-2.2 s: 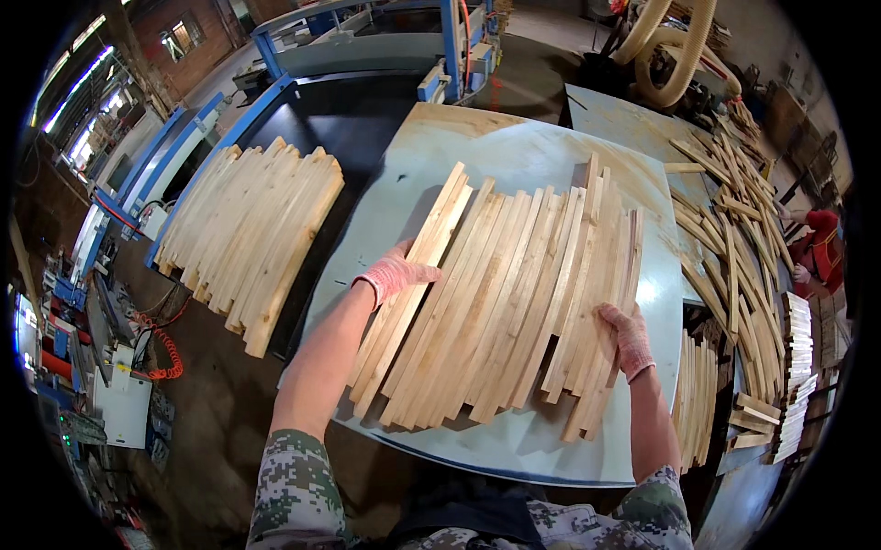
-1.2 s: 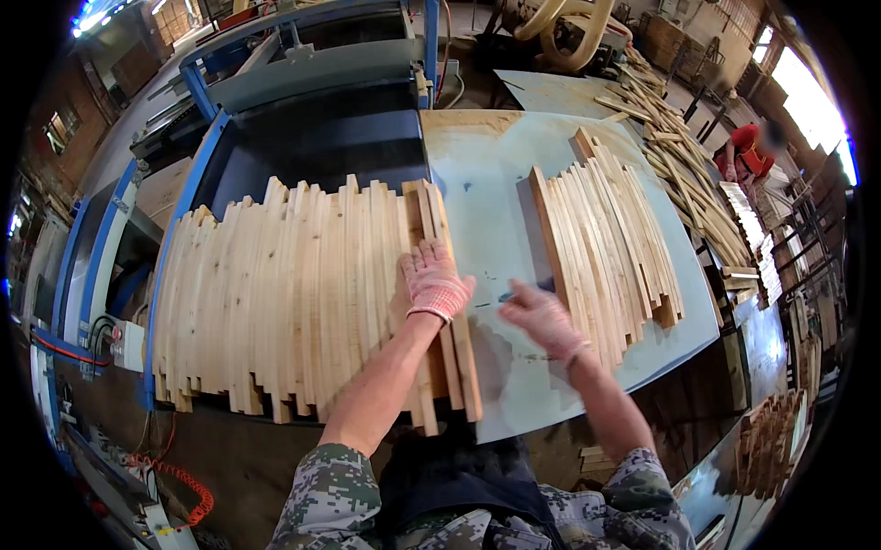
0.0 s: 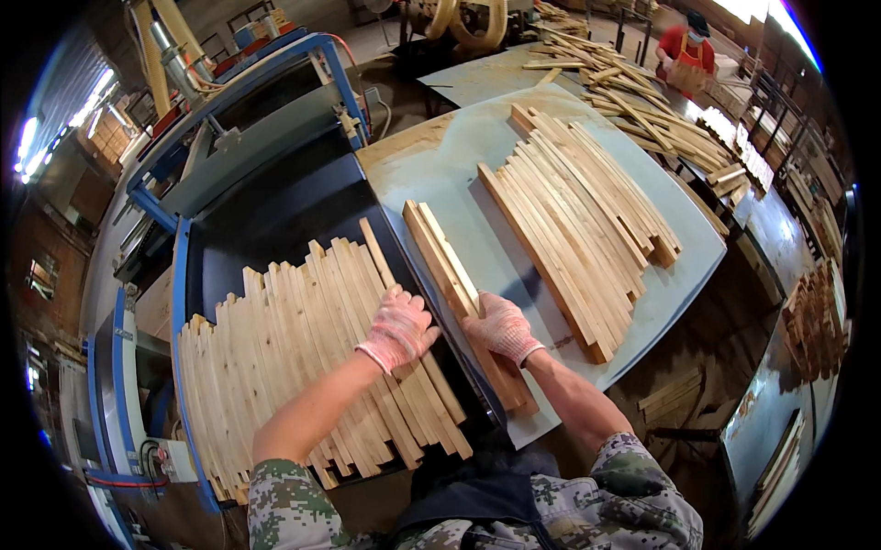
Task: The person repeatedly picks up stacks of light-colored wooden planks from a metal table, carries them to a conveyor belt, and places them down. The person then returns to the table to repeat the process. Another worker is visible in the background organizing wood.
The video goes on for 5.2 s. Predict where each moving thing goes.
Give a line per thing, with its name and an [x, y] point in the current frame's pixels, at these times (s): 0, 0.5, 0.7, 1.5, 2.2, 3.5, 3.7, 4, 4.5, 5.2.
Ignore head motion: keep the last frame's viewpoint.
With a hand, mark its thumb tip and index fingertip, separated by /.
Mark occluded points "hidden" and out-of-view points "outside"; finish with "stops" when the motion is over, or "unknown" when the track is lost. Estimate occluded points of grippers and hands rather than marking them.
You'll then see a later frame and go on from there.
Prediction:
small bundle of wooden planks: [468, 302] [425, 322] [435, 327] [491, 305] [545, 284] hidden hidden hidden hidden hidden
batch of light wooden planks: [578, 220] [578, 220] [578, 220] [578, 220] [578, 220] [527, 253] [533, 244] [526, 291] [505, 320] [382, 353]
left hand: [439, 336]/[420, 325] [255, 413]/[248, 403] [198, 438]/[176, 436] [181, 448]/[170, 442] [567, 409]/[541, 361] [543, 345]/[499, 316] [531, 335]/[487, 312] [488, 378]/[443, 357] [465, 404]/[421, 392] [331, 414]/[299, 405]
right hand: [465, 323]/[478, 309] [441, 329]/[442, 312] [450, 325]/[443, 314] [503, 317]/[501, 276] [625, 290]/[649, 256] unknown

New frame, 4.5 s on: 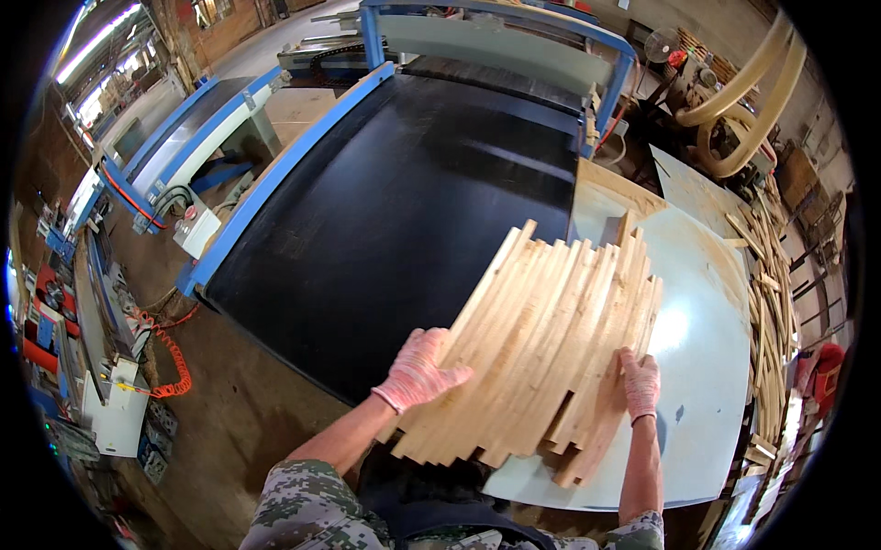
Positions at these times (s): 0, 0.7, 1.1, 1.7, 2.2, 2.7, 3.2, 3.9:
batch of light wooden planks: [540, 351] [446, 285] [354, 224] hidden hidden hidden hidden hidden
left hand: [467, 372]/[448, 334] [365, 287]/[348, 259] [269, 222]/[271, 209] [530, 468]/[541, 461] [487, 471]/[482, 470] [619, 491]/[614, 491] [634, 484]/[623, 477] [709, 478]/[703, 478]
right hand: [628, 351]/[635, 367] [502, 300]/[519, 297] [368, 274]/[377, 260] [465, 536]/[459, 534] [419, 544]/[409, 540] outside outside [705, 523]/[697, 525]

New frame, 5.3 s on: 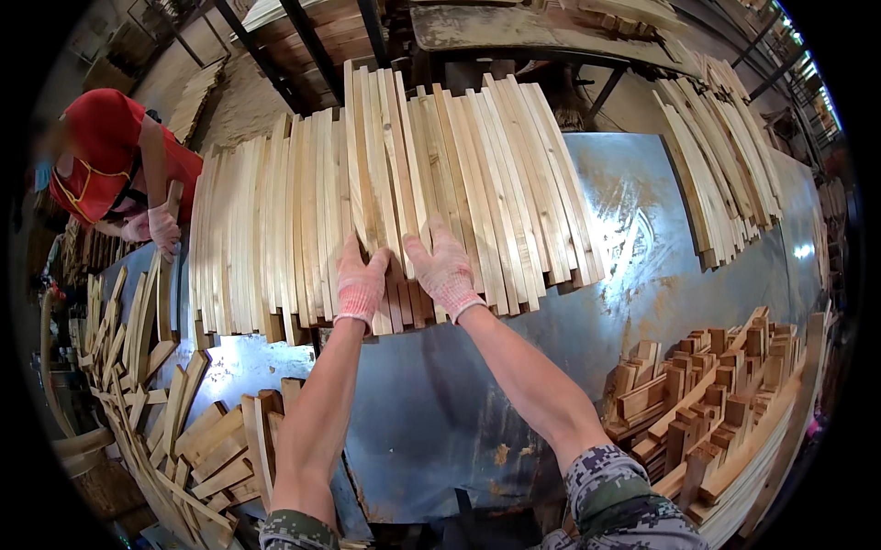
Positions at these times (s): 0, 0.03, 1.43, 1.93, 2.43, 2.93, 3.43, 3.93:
small bundle of pale wooden planks: [385, 165] [394, 165] [760, 478] [743, 448] [764, 403] [780, 430] stops

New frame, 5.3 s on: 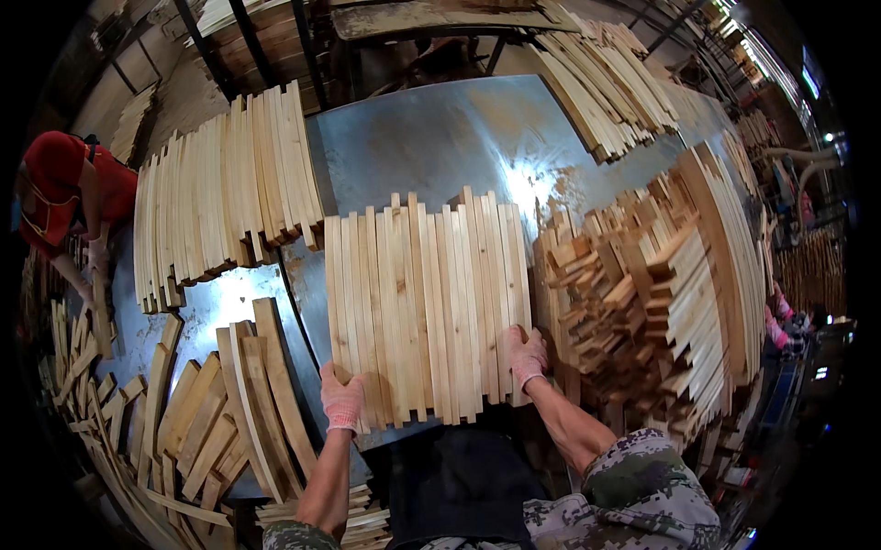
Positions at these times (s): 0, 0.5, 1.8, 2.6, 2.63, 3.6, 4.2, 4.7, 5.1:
wide batch of light wooden planks: [427, 309] [432, 367] [390, 453] outside outside outside outside stops
left hand: [363, 375]/[337, 362] [353, 398]/[327, 376] [383, 540]/[354, 521] outside outside outside unknown
right hand: [516, 329]/[538, 331] [529, 368]/[527, 380] [500, 414]/[500, 406] outside outside outside outside unknown

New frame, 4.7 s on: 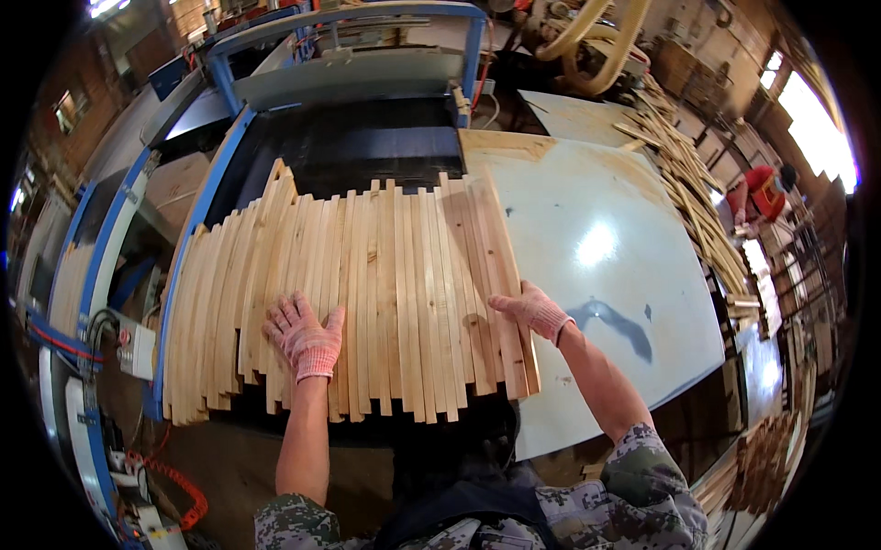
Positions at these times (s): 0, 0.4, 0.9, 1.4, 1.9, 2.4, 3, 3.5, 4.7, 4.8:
few wooden planks: [498, 282] [517, 282] [560, 304] [551, 307] [551, 307] [551, 307] [551, 307] hidden hidden hidden
left hand: [337, 310]/[292, 293] [278, 312]/[253, 290] [154, 344]/[121, 341] [141, 353]/[118, 343] [393, 449]/[410, 442] [500, 482]/[505, 483] [518, 445]/[509, 444] [562, 452]/[557, 450] [672, 530]/[669, 525] [667, 532]/[669, 523]
right hand: [493, 302]/[512, 290] [507, 302]/[521, 276] [558, 323]/[570, 310] [476, 302]/[497, 269] [497, 324]/[515, 302] [508, 466]/[497, 454] [524, 540]/[517, 541] [571, 541]/[564, 542] [668, 543]/[669, 544] [669, 542]/[670, 541]

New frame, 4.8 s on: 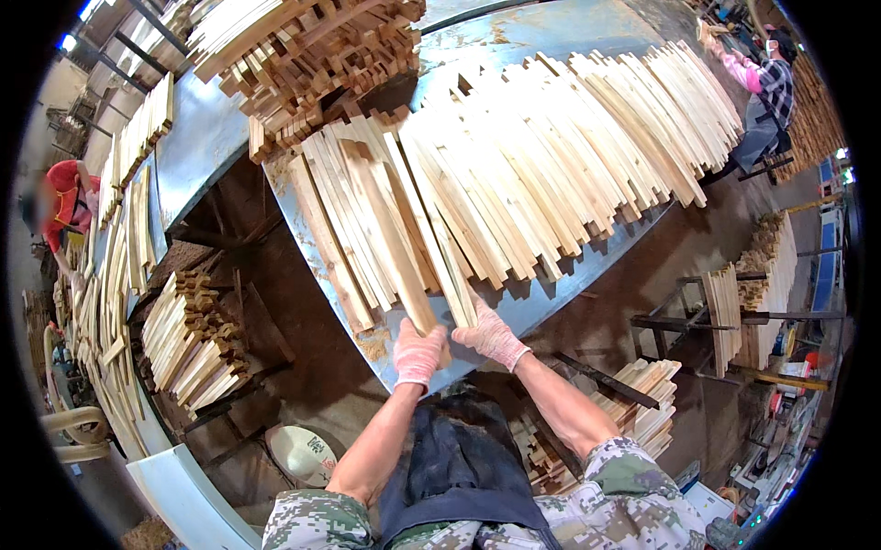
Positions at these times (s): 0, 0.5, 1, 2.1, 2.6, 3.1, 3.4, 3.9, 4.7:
handful of long wooden planks: [413, 231] [420, 251] [417, 240] [612, 485] [631, 457] [631, 457] [631, 457] [631, 457] hidden
row of pale wooden planks: [447, 199] [447, 199] [447, 199] [447, 199] [447, 199] [447, 199] [447, 199] [411, 210] [386, 212]
left hand: [437, 328]/[420, 316] [428, 330]/[428, 320] [437, 366]/[435, 351] [355, 427]/[353, 421] [414, 438]/[412, 428] [367, 428]/[367, 424] [336, 356]/[332, 352] [357, 283]/[352, 280] [310, 253]/[297, 245]
right hand: [454, 336]/[463, 287] [450, 287]/[452, 280] [409, 280]/[438, 239] [603, 496]/[626, 497] [591, 434]/[615, 433] [596, 420]/[628, 400] [513, 326]/[550, 303] [550, 281]/[560, 265] [493, 205]/[501, 184]

